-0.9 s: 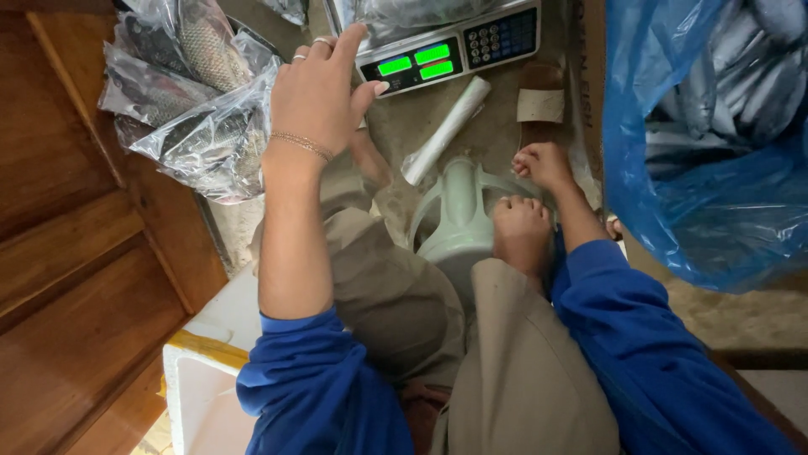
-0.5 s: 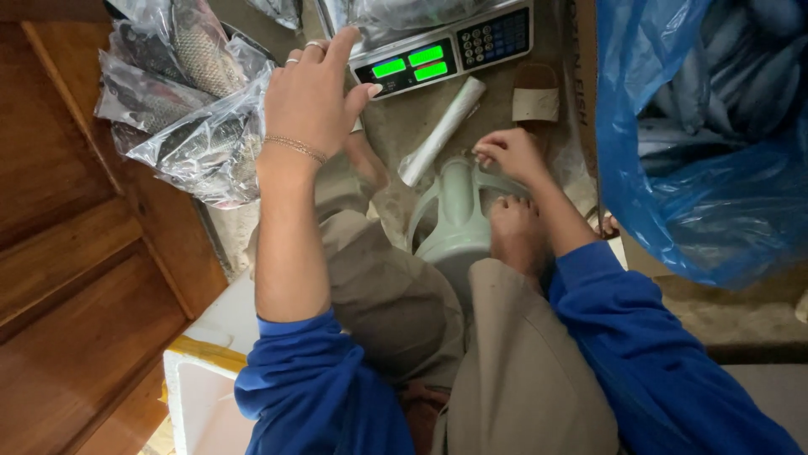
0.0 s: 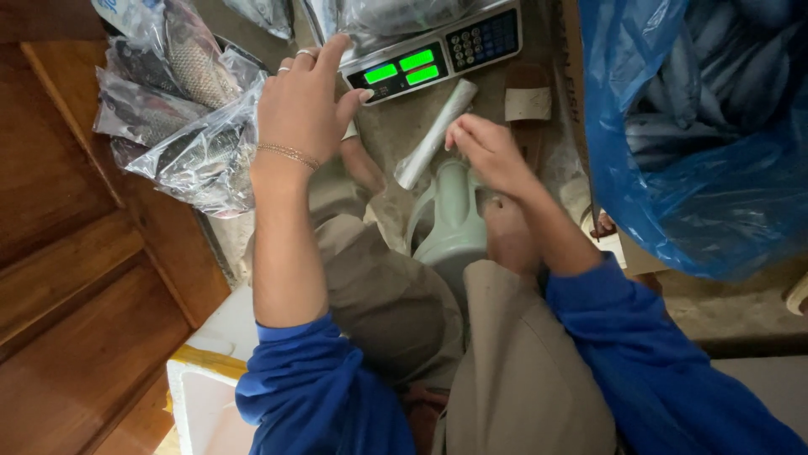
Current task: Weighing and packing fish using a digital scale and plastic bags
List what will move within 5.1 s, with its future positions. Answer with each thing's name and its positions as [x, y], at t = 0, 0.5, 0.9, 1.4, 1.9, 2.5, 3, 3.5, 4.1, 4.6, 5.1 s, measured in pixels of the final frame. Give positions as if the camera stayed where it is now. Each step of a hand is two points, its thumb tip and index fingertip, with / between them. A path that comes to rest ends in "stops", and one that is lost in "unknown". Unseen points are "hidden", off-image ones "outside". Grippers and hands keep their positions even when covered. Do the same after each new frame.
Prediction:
small silver mackerel: [328, 15] [328, 15] [328, 15] outside outside outside outside outside outside hidden outside
cardboard box of fish: [710, 116] [710, 116] [710, 116] [710, 116] [710, 116] [710, 116] [710, 116] [710, 116] outside outside outside
blue plastic liner bag: [697, 145] [697, 145] [697, 145] [697, 145] [697, 145] [697, 145] [697, 145] [697, 145] outside outside outside
left hand: [358, 97]/[342, 40] [344, 90]/[325, 35] [317, 28]/[320, 34] [332, 18]/[350, 25] outside outside outside/[338, 9] outside outside outside/[687, 8] [654, 30]/[641, 34]
right hand: [456, 132]/[450, 147] [730, 97]/[755, 68] [670, 137]/[699, 103] [671, 128]/[701, 98] [673, 119]/[706, 90] [672, 115]/[701, 93] [695, 98]/[713, 81] [686, 84]/[702, 68] [545, 93]/[552, 100] [601, 124]/[604, 122] [676, 88]/[678, 92]

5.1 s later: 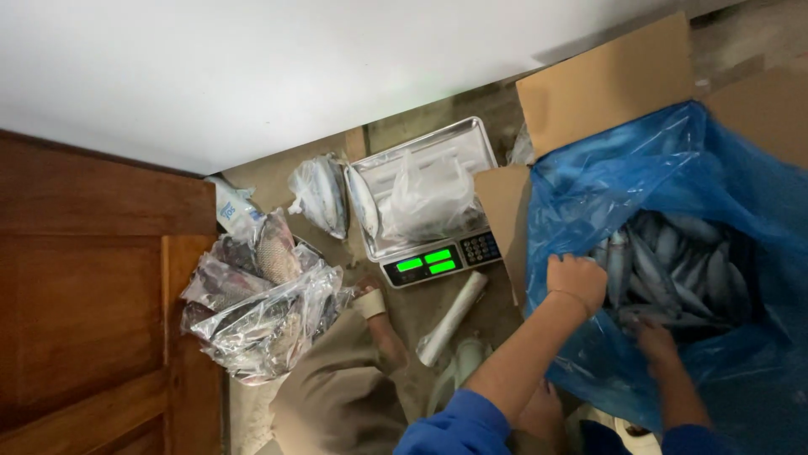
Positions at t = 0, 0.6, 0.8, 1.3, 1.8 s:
small grey mackerel: [669, 320] [669, 320] [683, 331] [704, 340] [395, 244]
blue plastic liner bag: [669, 265] [670, 275] [675, 281] [651, 284] [607, 268]
left hand: [591, 284]/[585, 285] [614, 302]/[607, 307] [612, 293]/[604, 280] [523, 287]/[513, 275] [410, 296]/[409, 300]
right hand: [635, 320]/[640, 323] [626, 310]/[623, 319] [653, 325]/[644, 327] [735, 341]/[738, 364] [437, 236]/[455, 252]

